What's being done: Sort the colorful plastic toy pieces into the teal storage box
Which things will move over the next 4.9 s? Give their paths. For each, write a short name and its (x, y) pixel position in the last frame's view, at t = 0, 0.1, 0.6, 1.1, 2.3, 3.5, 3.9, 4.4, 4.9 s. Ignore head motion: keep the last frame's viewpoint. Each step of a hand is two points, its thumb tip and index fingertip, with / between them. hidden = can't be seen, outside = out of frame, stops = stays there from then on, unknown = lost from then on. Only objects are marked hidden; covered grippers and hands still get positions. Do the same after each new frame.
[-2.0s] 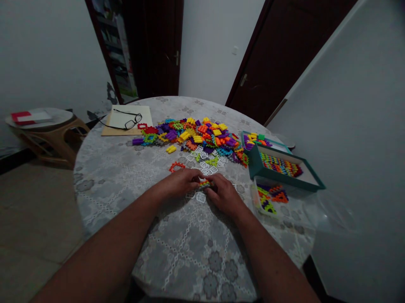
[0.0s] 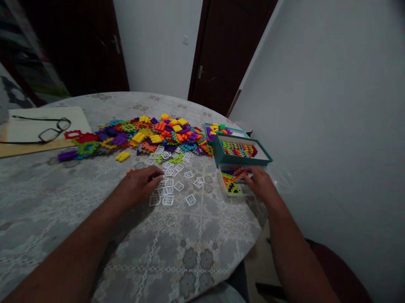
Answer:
bunch of lime green toy pieces: (177, 159) (177, 159) (169, 162) (170, 182) (173, 185) (182, 187) (180, 186) (181, 180) (179, 179)
left hand: (163, 177)/(163, 178) (159, 174)/(160, 175) (151, 174)/(154, 173) (159, 182)/(163, 175) (163, 189)/(165, 186) (176, 193)/(174, 187) (171, 183)/(174, 181) (171, 189)/(172, 181) (169, 180)/(170, 181)
right hand: (245, 176)/(243, 173) (240, 175)/(238, 174) (181, 170)/(176, 165) (174, 176)/(173, 176) (159, 166)/(161, 162) (188, 183)/(184, 177) (188, 182)/(183, 179) (186, 177)/(186, 177) (184, 178)/(183, 176)

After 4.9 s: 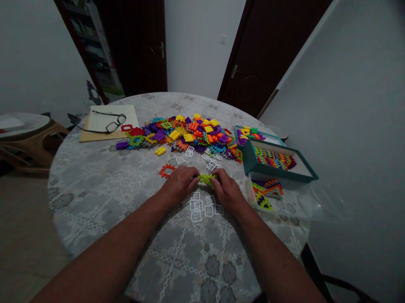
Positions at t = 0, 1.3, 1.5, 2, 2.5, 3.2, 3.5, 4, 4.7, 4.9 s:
bunch of lime green toy pieces: (206, 179) (206, 178) (204, 178) (204, 177) (209, 177) (259, 162) (300, 186) (291, 197) stops
left hand: (198, 179)/(198, 180) (202, 183)/(208, 180) (201, 183)/(207, 177) (203, 183)/(209, 180) (202, 181)/(207, 177) (201, 176)/(200, 172) (199, 177)/(198, 174) (199, 175)/(196, 172) (210, 172)/(210, 163) (213, 175)/(210, 169)
right hand: (213, 180)/(212, 178) (207, 185)/(205, 178) (207, 186)/(206, 182) (205, 185)/(207, 185) (205, 185)/(205, 182) (240, 172)/(238, 168) (292, 191)/(288, 189) (281, 199)/(278, 196) (278, 185)/(275, 185) (266, 185)/(263, 185)

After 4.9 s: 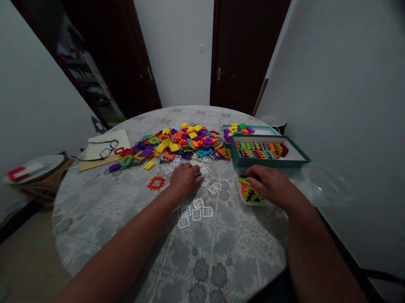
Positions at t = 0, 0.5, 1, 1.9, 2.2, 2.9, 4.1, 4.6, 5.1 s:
bunch of white lattice pieces: (191, 212) (191, 212) (191, 212) (191, 212) (191, 212) (191, 212) (188, 190) (197, 187) (193, 186)
left hand: (201, 179)/(198, 173) (191, 183)/(193, 177) (200, 182)/(200, 177) (187, 184)/(188, 183) (180, 191)/(185, 188) (182, 231)/(175, 193) (177, 205)/(185, 184) (189, 187)/(194, 182) (189, 185)/(194, 177)
right hand: (248, 179)/(247, 180) (225, 189)/(223, 187) (209, 195)/(199, 183) (282, 189)/(279, 192) (276, 191)/(278, 192) (207, 231)/(200, 213) (204, 195)/(201, 193) (203, 189)/(200, 187) (198, 186)/(195, 184)

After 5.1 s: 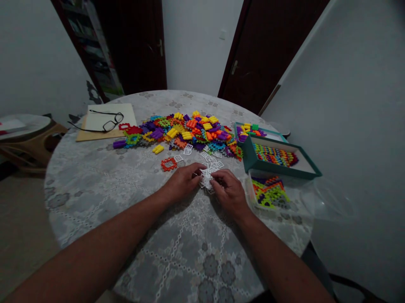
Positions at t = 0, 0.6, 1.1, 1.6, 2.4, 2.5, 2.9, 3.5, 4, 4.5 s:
bunch of white lattice pieces: (207, 179) (208, 179) (208, 181) (204, 184) (207, 181) (205, 182) (201, 188) (208, 189) (209, 184) (224, 183)
left hand: (202, 178)/(207, 170) (200, 178)/(206, 170) (196, 185)/(204, 182) (197, 185)/(204, 180) (200, 187)/(202, 184) (201, 187)/(201, 185) (193, 171)/(196, 168) (196, 182)/(197, 182) (202, 191)/(211, 178) (200, 190)/(203, 187)
right hand: (213, 181)/(211, 178) (217, 176)/(213, 173) (215, 184)/(214, 177) (205, 192)/(206, 181) (213, 182)/(206, 175) (210, 184)/(204, 177) (201, 193)/(197, 185) (208, 199)/(209, 196) (217, 186)/(212, 184) (221, 185)/(224, 178)

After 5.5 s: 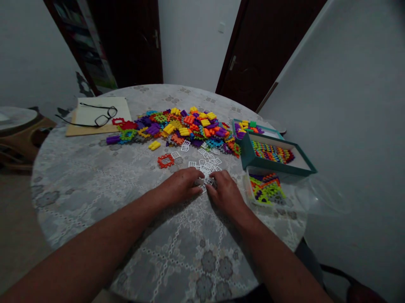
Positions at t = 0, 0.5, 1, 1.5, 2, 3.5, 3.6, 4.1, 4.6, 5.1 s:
bunch of white lattice pieces: (208, 181) (205, 178) (199, 179) (236, 169) hidden (281, 211) stops
bunch of white lattice pieces: (208, 166) (208, 166) (208, 166) (208, 166) (208, 166) (201, 170) (201, 170) (201, 168) (199, 173) (198, 167)
left hand: (200, 189)/(205, 180) (199, 183)/(205, 173) (202, 181)/(207, 161) (203, 188)/(208, 171) (198, 195)/(201, 170) (194, 177)/(199, 171) (194, 176)/(198, 170) (197, 172)/(200, 164) (197, 170)/(198, 173) (196, 167)/(197, 168)
right hand: (210, 185)/(209, 178) (211, 181)/(211, 183) (208, 180)/(207, 179) (247, 172)/(241, 163) (325, 185)/(321, 177) (205, 176)/(203, 172) (205, 174)/(203, 170) (205, 168)/(202, 165) (202, 172)/(196, 165) (205, 170)/(199, 163)

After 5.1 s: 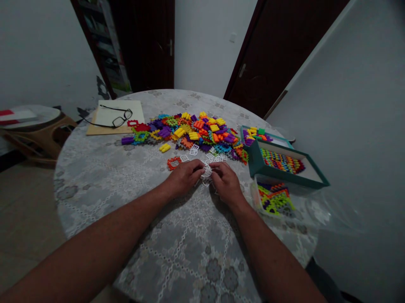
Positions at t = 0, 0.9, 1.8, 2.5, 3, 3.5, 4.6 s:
bunch of white lattice pieces: (207, 172) (206, 174) (210, 175) (205, 172) (192, 174) (197, 175) (214, 178)
left hand: (204, 171)/(205, 173) (202, 169)/(203, 170) (203, 177)/(205, 178) (201, 173)/(200, 174) (191, 154)/(189, 158) (195, 158)/(193, 162) (204, 180)/(199, 183)
right hand: (213, 174)/(208, 167) (215, 179)/(212, 172) (218, 169)/(216, 172) (210, 174)/(205, 172) (192, 188)/(193, 185) (199, 187)/(197, 184) (224, 198)/(224, 192)

